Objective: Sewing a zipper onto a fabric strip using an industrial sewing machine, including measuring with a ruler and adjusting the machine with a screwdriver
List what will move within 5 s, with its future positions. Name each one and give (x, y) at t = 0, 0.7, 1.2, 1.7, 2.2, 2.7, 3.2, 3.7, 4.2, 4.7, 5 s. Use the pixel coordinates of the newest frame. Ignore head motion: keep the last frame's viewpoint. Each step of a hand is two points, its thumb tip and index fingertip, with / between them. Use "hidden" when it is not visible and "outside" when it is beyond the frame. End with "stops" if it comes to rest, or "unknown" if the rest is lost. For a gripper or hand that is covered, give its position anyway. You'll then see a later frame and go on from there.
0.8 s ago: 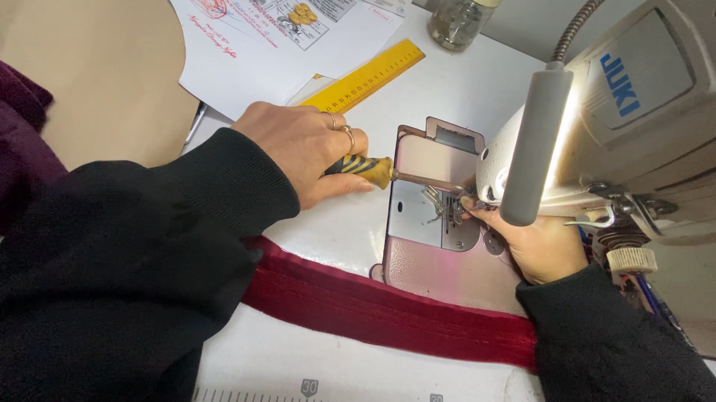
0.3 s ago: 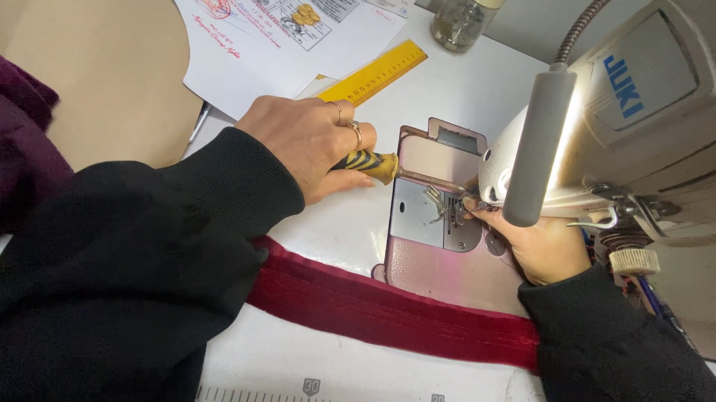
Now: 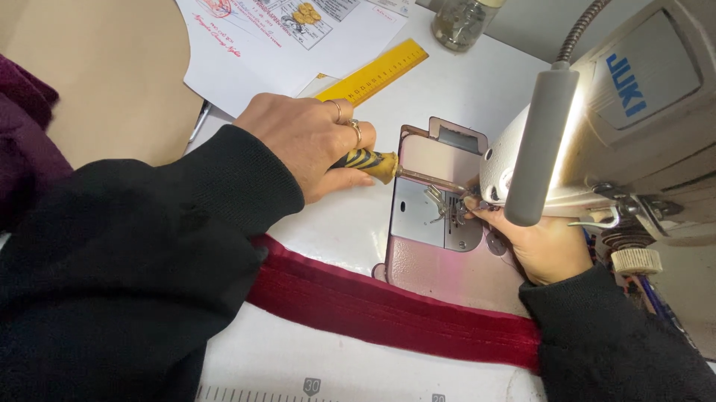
left hand: (374, 181)/(352, 147) (374, 182)/(353, 146) (367, 178)/(353, 138) (370, 171)/(345, 137) (366, 173)/(354, 130) (355, 176)/(340, 132) (362, 175)/(345, 130) (357, 176)/(338, 134) (358, 180)/(341, 137) (356, 178)/(345, 125) (356, 173)/(341, 130)
right hand: (474, 211)/(502, 235) (473, 208)/(507, 234) (473, 206)/(512, 231) (474, 216)/(487, 233) (474, 217)/(484, 225) (473, 203)/(520, 225) (476, 210)/(496, 228) (477, 208)/(507, 233) (473, 197)/(522, 218) (474, 213)/(477, 193) (485, 216)/(475, 216)

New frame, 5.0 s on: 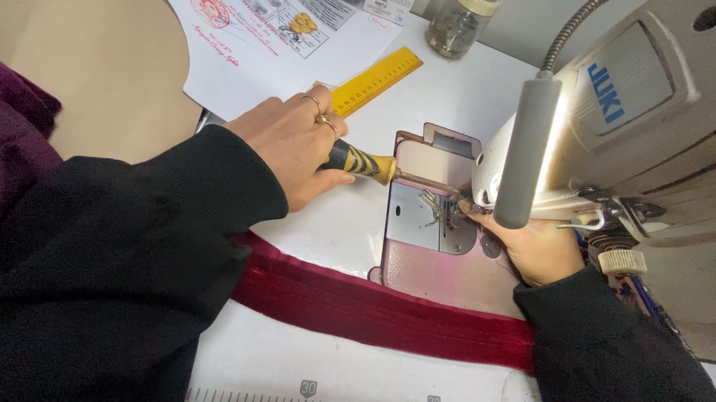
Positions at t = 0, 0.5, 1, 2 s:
right hand: (481, 221)/(471, 220) (478, 216)/(480, 214) (478, 222)/(466, 213) (490, 216)/(467, 203)

